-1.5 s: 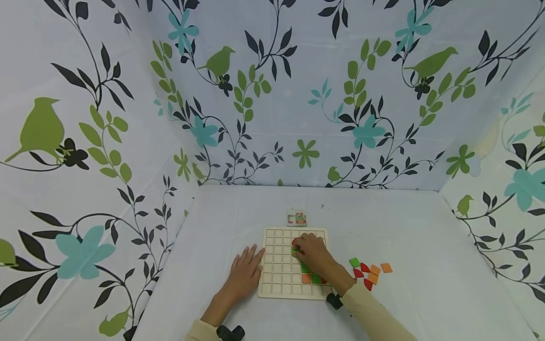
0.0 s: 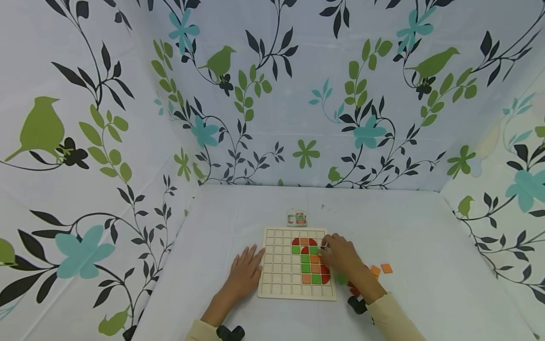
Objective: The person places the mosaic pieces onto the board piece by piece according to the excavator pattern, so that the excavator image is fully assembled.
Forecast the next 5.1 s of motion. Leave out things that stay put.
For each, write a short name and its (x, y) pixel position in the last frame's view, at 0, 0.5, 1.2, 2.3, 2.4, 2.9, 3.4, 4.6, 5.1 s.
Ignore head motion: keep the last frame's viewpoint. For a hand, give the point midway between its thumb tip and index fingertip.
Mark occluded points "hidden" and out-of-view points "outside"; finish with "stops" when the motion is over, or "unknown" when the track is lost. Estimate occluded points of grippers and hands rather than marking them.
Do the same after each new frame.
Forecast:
green square tile: (354, 262) (354, 261) (348, 257) (302, 251) (297, 254) stops
red quarter-circle tile: (358, 273) (358, 273) (358, 273) (358, 273) (358, 273) (358, 273) (358, 273) hidden (354, 261)
right hand: (316, 249) (351, 264) (341, 257) (296, 252) (292, 255) (289, 257) (289, 260) (339, 260) (345, 263)

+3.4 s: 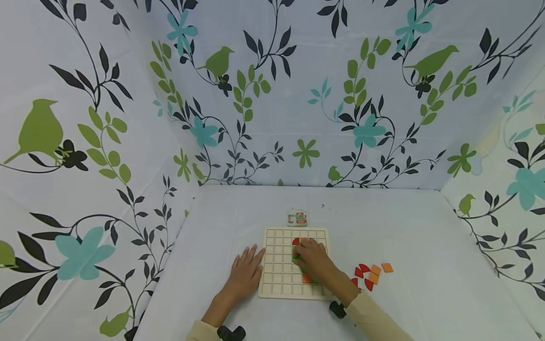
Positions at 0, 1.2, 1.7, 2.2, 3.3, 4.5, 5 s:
red quarter-circle tile: (359, 272) hidden (355, 260) (351, 260) (348, 260) (310, 253) (296, 268)
right hand: (289, 260) (340, 260) (345, 262) (343, 262) (345, 261) (304, 260) (291, 270)

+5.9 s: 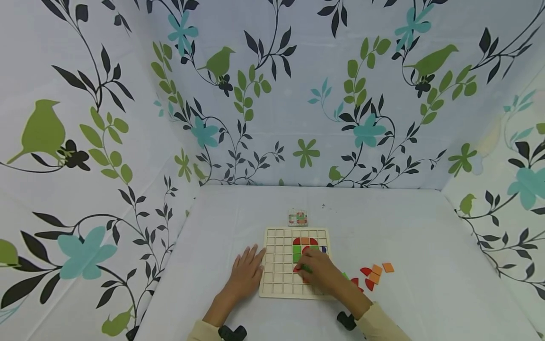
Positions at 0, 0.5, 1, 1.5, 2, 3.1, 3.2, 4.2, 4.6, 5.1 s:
red quarter-circle tile: (355, 281) (355, 281) (353, 282) (349, 262) (347, 259) (337, 252) (329, 254) (297, 275) stops
right hand: (294, 269) (342, 247) (346, 273) (342, 265) (339, 260) (328, 255) (321, 256) (291, 278) (298, 278) (360, 260)

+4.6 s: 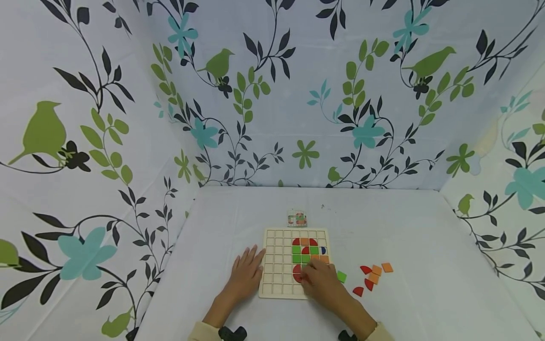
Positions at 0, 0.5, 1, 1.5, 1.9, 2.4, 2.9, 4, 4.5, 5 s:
orange square tile: (387, 267) (387, 268) (386, 268) (381, 261) (352, 245) (298, 244) (288, 248) stops
orange square tile: (376, 270) (376, 270) (376, 270) (376, 270) (376, 270) (376, 270) (376, 270) hidden (374, 268) (367, 256)
right hand: (298, 278) (360, 261) (377, 268) (374, 261) (344, 246) (293, 245) (282, 251) (325, 254) (368, 266) (360, 256)

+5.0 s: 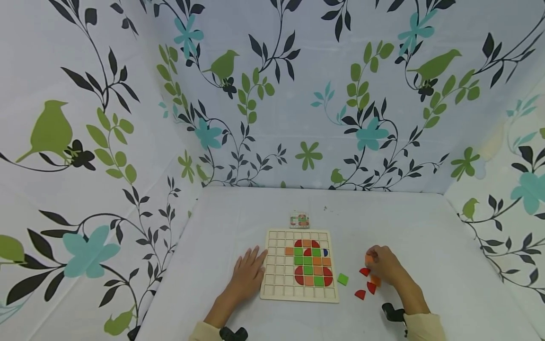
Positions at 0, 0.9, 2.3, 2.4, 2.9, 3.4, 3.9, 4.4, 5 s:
orange square tile: (370, 259) (334, 240) (281, 250) stops
red quarter-circle tile: (364, 272) (364, 272) (364, 272) (364, 272) (364, 271) (364, 270) (359, 264) (336, 247) (284, 245)
right hand: (362, 258) (326, 241) (276, 253) (279, 253) (337, 260) (357, 270) (354, 265) (330, 249) (280, 245)

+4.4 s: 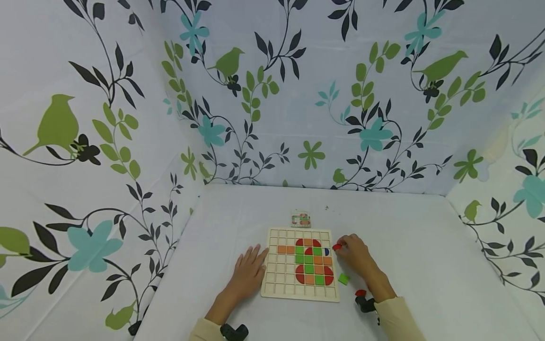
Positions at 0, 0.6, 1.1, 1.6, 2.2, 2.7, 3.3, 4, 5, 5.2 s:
red quarter-circle tile: (337, 246) (285, 243) (273, 249) stops
green square tile: (344, 278) (344, 278) (344, 278) (344, 278) (344, 278) (345, 274) (345, 268) (293, 251) (272, 257) (272, 257)
right hand: (331, 248) (282, 243) (268, 251) (270, 251) (325, 262) (338, 274) (338, 268) (287, 253) (271, 259) (282, 256)

